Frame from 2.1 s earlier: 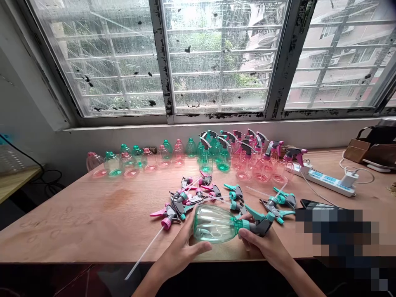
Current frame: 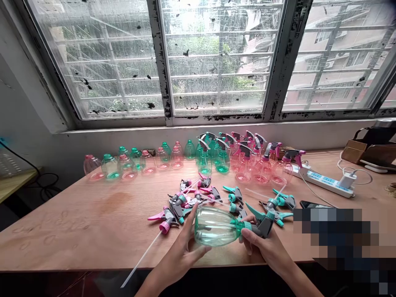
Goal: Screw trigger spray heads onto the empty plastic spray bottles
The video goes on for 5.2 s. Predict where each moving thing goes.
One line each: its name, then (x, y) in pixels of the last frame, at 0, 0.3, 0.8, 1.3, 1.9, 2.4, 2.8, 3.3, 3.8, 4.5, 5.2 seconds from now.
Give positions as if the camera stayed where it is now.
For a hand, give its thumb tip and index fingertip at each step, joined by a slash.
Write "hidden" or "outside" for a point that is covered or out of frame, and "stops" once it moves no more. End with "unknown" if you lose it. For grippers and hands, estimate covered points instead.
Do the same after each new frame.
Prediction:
left hand: (211, 246)/(196, 202) (210, 246)/(201, 206) (209, 249)/(199, 206) (211, 249)/(198, 204) (212, 251)/(195, 203) (210, 251)/(196, 204) (211, 254)/(194, 204) (209, 249)/(197, 204) (206, 250)/(198, 203) (204, 249)/(200, 204) (204, 247)/(198, 202)

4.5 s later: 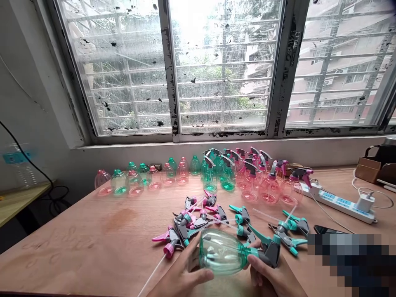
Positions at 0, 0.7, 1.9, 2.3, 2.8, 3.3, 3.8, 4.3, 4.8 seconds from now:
right hand: (250, 253)/(249, 255) (249, 254)/(246, 255) (249, 258)/(249, 255) (248, 260)/(247, 255) (249, 261)/(249, 258) (249, 258)/(250, 256) stops

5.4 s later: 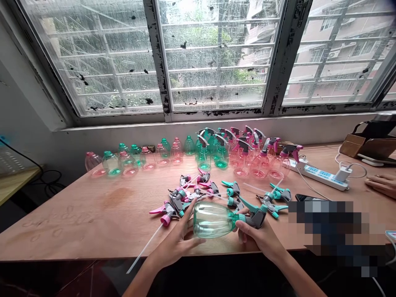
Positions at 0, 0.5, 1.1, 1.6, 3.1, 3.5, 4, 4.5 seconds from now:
green plastic spray bottle: (214, 219) (214, 221) (213, 222) (213, 220) (215, 220) (215, 220) (216, 225) (194, 198)
teal and grey trigger spray head: (256, 218) (255, 218) (255, 219) (255, 218) (257, 218) (258, 218) (275, 217) (276, 186)
left hand: (207, 241)/(195, 196) (207, 242)/(194, 196) (205, 240)/(196, 200) (204, 237)/(196, 198) (206, 239)/(195, 198) (206, 242)/(195, 198) (201, 251)/(190, 200) (180, 222)/(151, 168)
right hand: (236, 221)/(238, 218) (237, 221)/(237, 218) (236, 222)/(237, 220) (236, 223)/(237, 220) (237, 221)/(239, 220) (238, 222)/(239, 219) (248, 224)/(246, 218) (238, 203)/(241, 183)

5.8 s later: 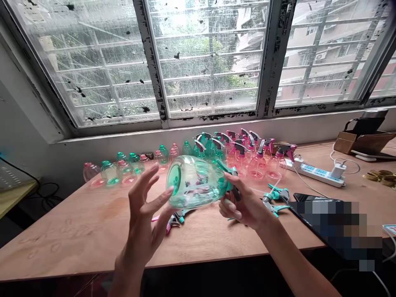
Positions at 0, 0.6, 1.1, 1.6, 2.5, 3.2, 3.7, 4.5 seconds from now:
green plastic spray bottle: (195, 181) (191, 185) (184, 199) (202, 183) (223, 170) stops
teal and grey trigger spray head: (230, 181) (243, 179) (241, 202) (251, 158) (221, 150) stops
green plastic spray bottle: (187, 149) (187, 149) (187, 149) (187, 149) (187, 149) (189, 150) (186, 145) (168, 209)
teal and grey trigger spray head: (238, 209) (238, 209) (238, 209) (238, 209) (238, 209) (238, 209) (234, 204) (261, 178)
left hand: (174, 205)/(176, 195) (181, 208)/(148, 165) (169, 195)/(170, 177) (196, 203)/(185, 171) (190, 203)/(195, 188) (192, 145)/(190, 142) (188, 139)/(185, 137) (188, 204)/(183, 182)
right hand: (225, 173)/(233, 208) (226, 182)/(222, 210) (213, 208)/(220, 195) (231, 168)/(234, 167) (218, 156)/(228, 153) (239, 225)/(225, 213) (228, 221)/(225, 202) (259, 180)/(256, 162)

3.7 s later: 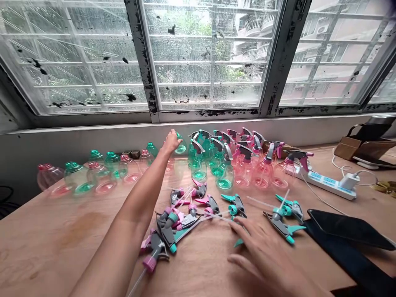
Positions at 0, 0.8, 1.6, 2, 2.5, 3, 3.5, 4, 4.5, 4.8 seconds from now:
green plastic spray bottle: (179, 145) hidden outside outside outside (234, 238) (270, 206) (261, 222) hidden hidden
teal and grey trigger spray head: (241, 226) (284, 198) (325, 209) (316, 210) (246, 228) (276, 207) (315, 194) (308, 204) (276, 234) (276, 234)
pink and grey trigger spray head: (153, 249) (153, 249) (153, 249) (153, 249) (153, 249) (153, 249) (153, 249) (153, 249) (148, 260) (143, 267)
left hand: (182, 138)/(179, 134) (189, 277)/(180, 229) (202, 254)/(203, 220) (207, 255)/(210, 223) (229, 266)/(219, 216) (221, 239)/(195, 195) (211, 202)/(210, 192) (233, 248)/(210, 187) (187, 275)/(162, 202) outside/(156, 209)
right hand: (235, 251)/(230, 224) (295, 213)/(287, 182) (344, 238)/(336, 197) (322, 238)/(316, 202) (244, 252)/(235, 226) (260, 228)/(262, 215) (301, 213)/(301, 200) (296, 230)/(297, 212) (262, 276)/(260, 247) (259, 282)/(258, 244)

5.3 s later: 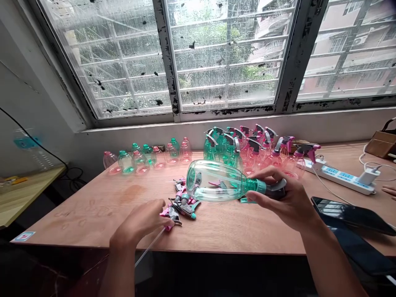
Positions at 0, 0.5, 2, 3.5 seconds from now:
green plastic spray bottle: (215, 181) (216, 181) (207, 192) (205, 188)
teal and grey trigger spray head: (272, 189) (274, 190) (269, 196) (269, 197)
right hand: (247, 193)/(251, 183) (248, 194)/(253, 182) (247, 204)/(248, 191) (243, 206)/(247, 191)

